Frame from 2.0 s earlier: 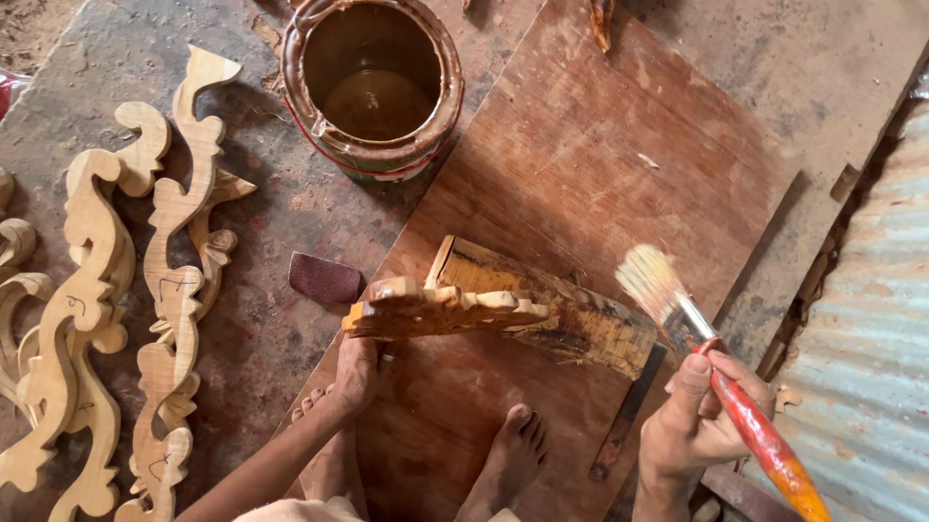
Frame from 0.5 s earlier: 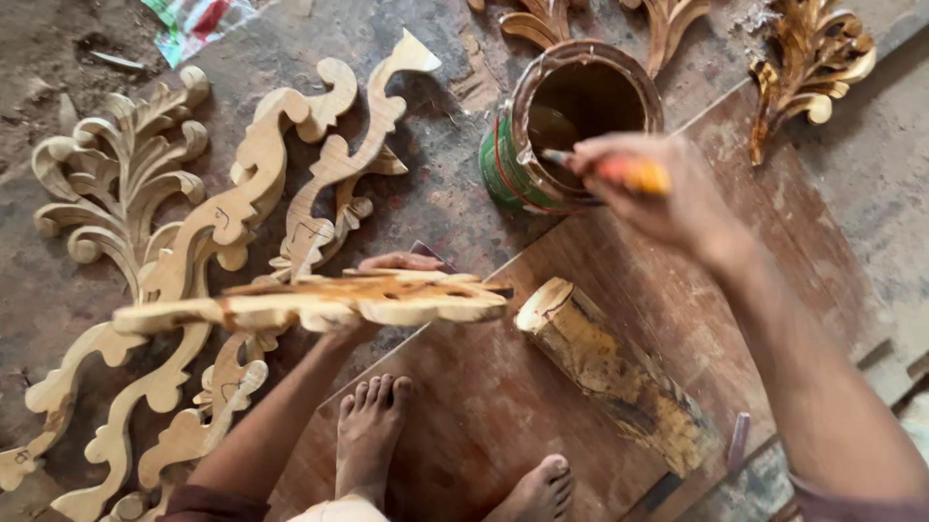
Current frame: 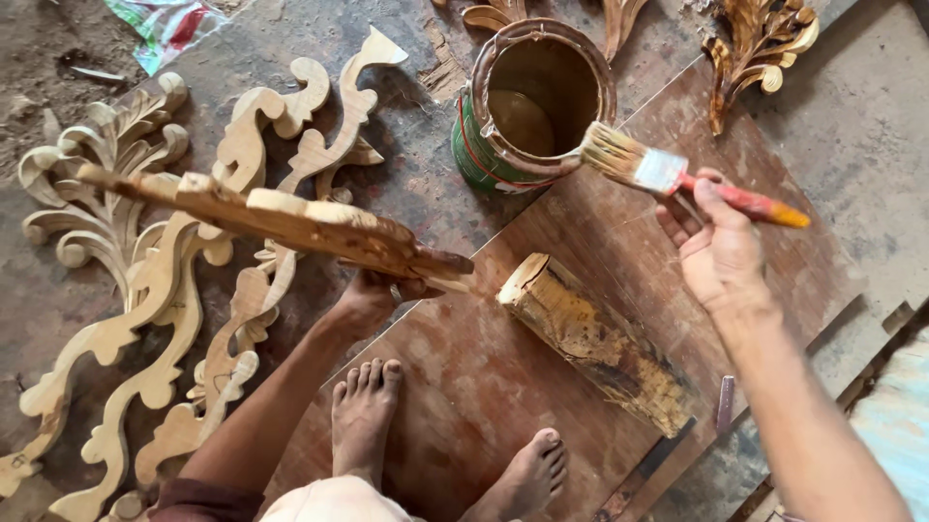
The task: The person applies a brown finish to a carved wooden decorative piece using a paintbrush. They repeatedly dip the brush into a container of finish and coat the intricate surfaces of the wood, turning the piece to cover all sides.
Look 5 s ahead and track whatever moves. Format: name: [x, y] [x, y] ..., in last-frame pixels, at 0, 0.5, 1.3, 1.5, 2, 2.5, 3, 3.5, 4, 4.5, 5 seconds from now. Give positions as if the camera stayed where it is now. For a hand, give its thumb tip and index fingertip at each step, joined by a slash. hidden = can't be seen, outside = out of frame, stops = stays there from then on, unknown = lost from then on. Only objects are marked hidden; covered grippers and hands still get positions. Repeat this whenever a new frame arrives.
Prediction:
paintbrush with red and orange handle: [688, 181] [783, 341] [845, 434] [901, 479] [908, 482] [916, 491] [892, 462] [826, 423] [869, 457] [889, 473] outside
carved wooden leaf ornament: [298, 225] [387, 195] [523, 214] [508, 192] [520, 231] [503, 235] [496, 219] [544, 258] [527, 247] [501, 229] [491, 215]
left hand: [418, 288]/[418, 261] [467, 309]/[472, 283] [547, 338]/[548, 305] [528, 323]/[527, 304] [517, 314]/[522, 293] [510, 307]/[515, 291] [509, 289]/[511, 266] [525, 290]/[523, 260] [519, 294]/[516, 278] [514, 302]/[515, 280] [515, 334]/[521, 299]
right hand: [702, 186]/[704, 175] [819, 339]/[824, 350] [847, 453]/[863, 462] [890, 483]/[898, 496] [888, 474]/[910, 486] [888, 473]/[904, 482] [861, 442]/[884, 451] [818, 425]/[830, 433] [855, 451]/[878, 457] [839, 456]/[861, 465] outside

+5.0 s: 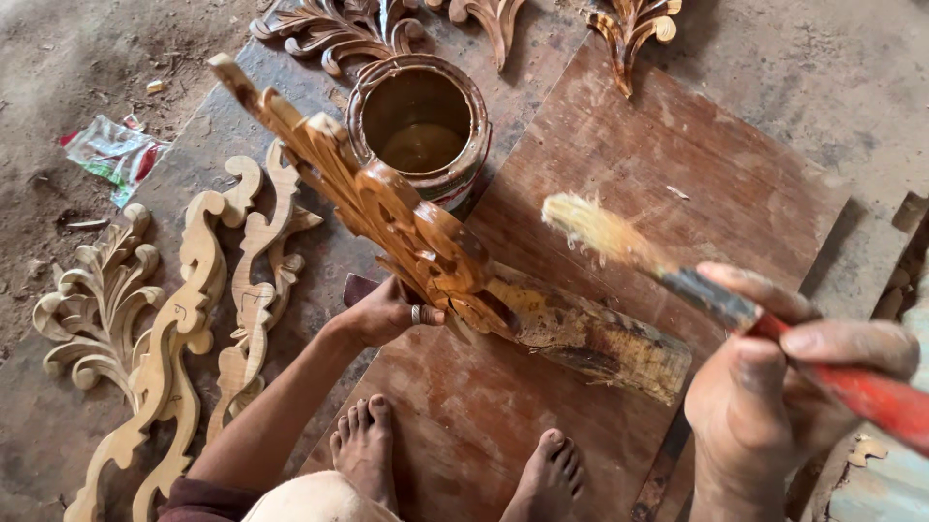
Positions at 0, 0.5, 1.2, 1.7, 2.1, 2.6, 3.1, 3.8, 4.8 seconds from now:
paintbrush with red and orange handle: [755, 322] [650, 226] [776, 278] [720, 267] [673, 276] [811, 306] [769, 331] [731, 377] [718, 291]
carved wooden leaf ornament: [392, 218] [470, 255] [520, 273] [515, 281] [522, 305] [520, 285] [513, 261] [489, 255] [457, 235]
left hand: [444, 318]/[452, 287] [466, 380]/[496, 327] [467, 389]/[495, 336] [458, 390]/[495, 375] [461, 413]/[502, 402] [459, 385]/[481, 354] [459, 347]/[448, 342] [450, 318]/[446, 312] [443, 297]/[444, 292]
right hand: [749, 342]/[795, 351] [640, 244]/[675, 233] [771, 293]/[803, 292] [722, 278]/[744, 276] [671, 278]/[687, 274] [819, 318]/[837, 320] [744, 322]/[777, 322] [700, 370]/[721, 362] [743, 305]/[739, 302]

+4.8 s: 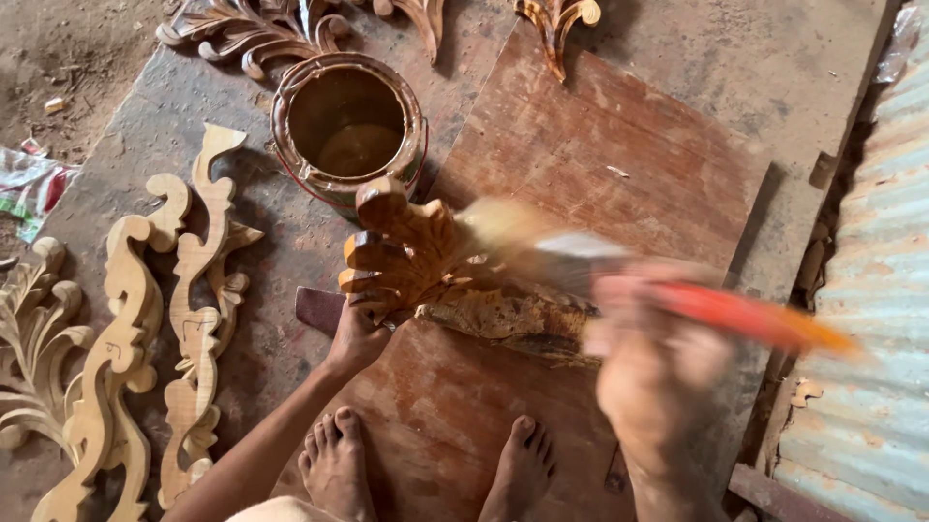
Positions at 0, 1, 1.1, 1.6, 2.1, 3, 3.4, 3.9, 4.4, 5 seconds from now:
paintbrush with red and orange handle: [639, 278] [631, 277] [656, 272] [608, 327] [603, 345] [718, 290] [687, 271] [689, 300] [665, 333] [643, 229]
carved wooden leaf ornament: [409, 254] [397, 267] [410, 276] [402, 286] [406, 264] [412, 247] [409, 246] [423, 315] [375, 281] [456, 346]
left hand: [404, 318]/[404, 313] [407, 316]/[403, 320] [415, 321]/[417, 315] [381, 302]/[388, 283] [351, 298]/[356, 278] [355, 299]/[353, 274] [363, 306]/[370, 291] [380, 326]/[385, 311] [386, 326]/[392, 313] [413, 409]/[421, 383]
right hand: [662, 288]/[659, 286] [616, 285]/[639, 280] [658, 280]/[698, 279] [622, 338]/[669, 320] [598, 372]/[632, 362] [710, 302]/[733, 305] [685, 269]/[702, 271] [729, 334]/[745, 329] [685, 312]/[686, 281] [660, 252]/[700, 242]

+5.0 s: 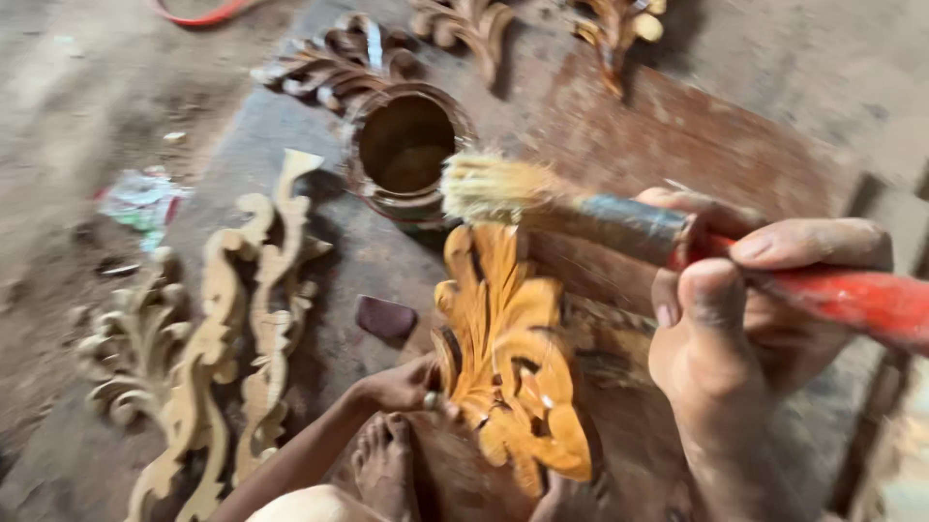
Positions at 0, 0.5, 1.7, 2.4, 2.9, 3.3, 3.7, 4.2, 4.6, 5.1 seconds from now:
paintbrush with red and orange handle: [697, 246] [766, 281] [700, 293] [746, 315] [668, 304] [591, 291] [530, 327] [507, 305] [521, 322] [599, 332]
carved wooden leaf ornament: [501, 348] [521, 360] [501, 352] [532, 297] [531, 273] [529, 276] [517, 261] [522, 263] [519, 263] [539, 260]
left hand: [455, 407]/[464, 381] [441, 408]/[479, 423] [453, 406]/[468, 430] [471, 345]/[483, 332] [490, 367]/[500, 381] [474, 356]/[495, 393] [453, 349]/[496, 375] [457, 355]/[492, 401] [444, 326]/[499, 345] [465, 317]/[507, 346]
right hand: [714, 274]/[765, 264] [754, 276]/[768, 283] [675, 292]/[686, 288] [748, 310]/[762, 316] [639, 303]/[658, 308] [570, 289]/[577, 287] [510, 321]/[513, 310] [491, 308]/[487, 302] [524, 323]/[516, 319] [599, 337]/[599, 332]

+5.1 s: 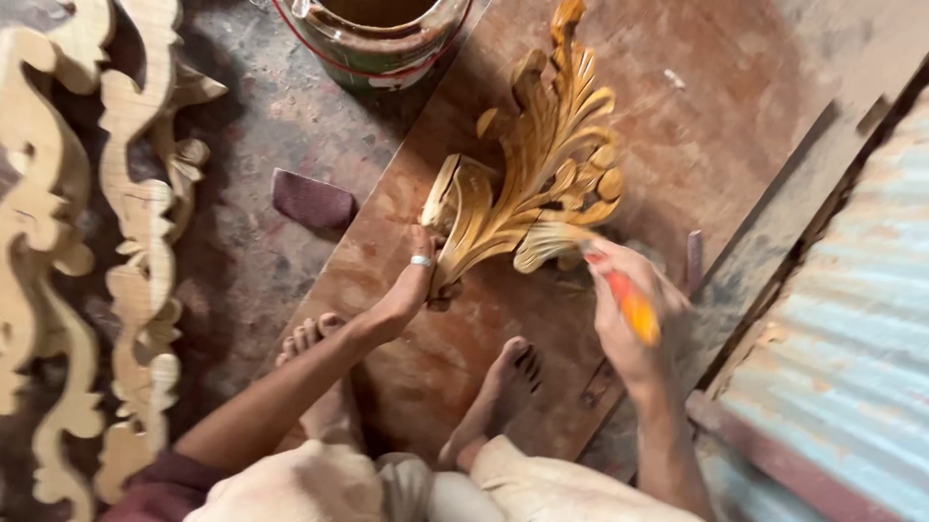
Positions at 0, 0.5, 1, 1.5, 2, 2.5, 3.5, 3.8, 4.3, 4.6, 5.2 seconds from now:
paintbrush with red and orange handle: [598, 265] [584, 296] [554, 226] [563, 243] [585, 221] [551, 161] [583, 208] [601, 296] [640, 297] [654, 188] [610, 79]
carved wooden leaf ornament: [534, 167] [539, 166] [532, 162] [526, 164] [535, 158] [509, 160] [532, 156] [543, 165] [555, 156] [547, 156] [537, 106]
left hand: [416, 219]/[459, 254] [459, 277]/[467, 270] [461, 301]/[461, 309] [462, 293]/[463, 311] [467, 293]/[461, 315] [468, 296]/[462, 316] [477, 300]/[470, 320] [465, 286]/[464, 304] [484, 281]/[481, 305] [489, 283]/[496, 302] [495, 274]/[493, 294]
right hand: [594, 269]/[601, 267] [565, 289]/[581, 285] [554, 244]/[550, 239] [558, 257]/[560, 248] [565, 232]/[576, 225] [527, 172]/[533, 171] [573, 207]/[586, 204] [571, 293]/[581, 288] [618, 296]/[630, 290] [619, 182]/[631, 176] [569, 102]/[577, 96]

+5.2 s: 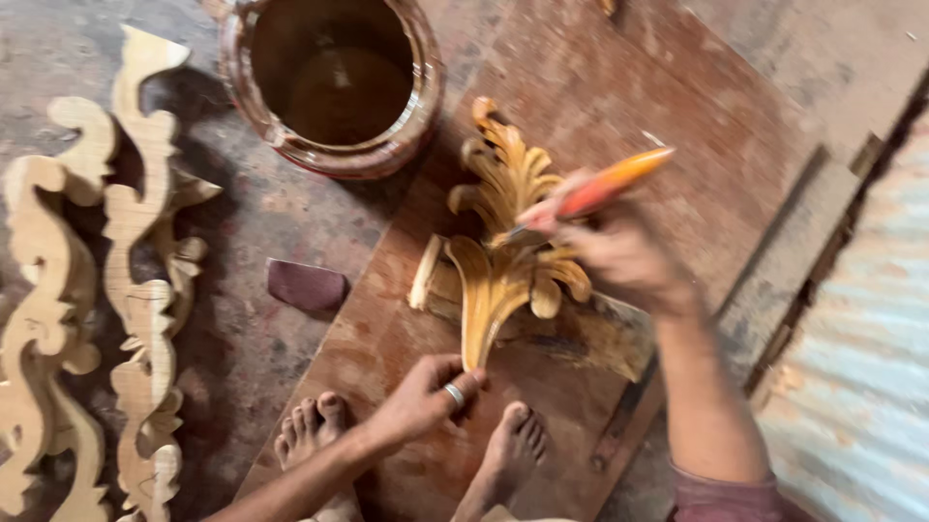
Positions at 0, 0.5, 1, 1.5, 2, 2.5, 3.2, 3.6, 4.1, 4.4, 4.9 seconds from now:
paintbrush with red and orange handle: [570, 203] [519, 126] [574, 172] [618, 264] [654, 389] [376, 39] [358, 127] [458, 134] [639, 224] [694, 346] [576, 422]
carved wooden leaf ornament: [504, 232] [502, 229] [508, 229] [515, 260] [503, 284] [480, 254] [484, 266] [475, 258] [470, 249] [470, 285] [425, 294]
left hand: [482, 371]/[482, 388] [484, 370]/[483, 390] [487, 377]/[486, 396] [488, 387]/[486, 406] [484, 376]/[491, 393] [484, 360]/[490, 378] [489, 349]/[484, 367] [481, 340]/[472, 366] [456, 334]/[463, 345] [396, 350]/[397, 371] [346, 353]/[351, 389]
right hand: [535, 223]/[541, 219] [498, 142]/[504, 148] [555, 172]/[565, 176] [606, 257]/[614, 257] [632, 382]/[645, 376] [364, 57]/[363, 63] [368, 141]/[340, 125] [472, 152]/[465, 126] [678, 239]/[666, 238] [741, 359]/[731, 356] [575, 427]/[595, 419]

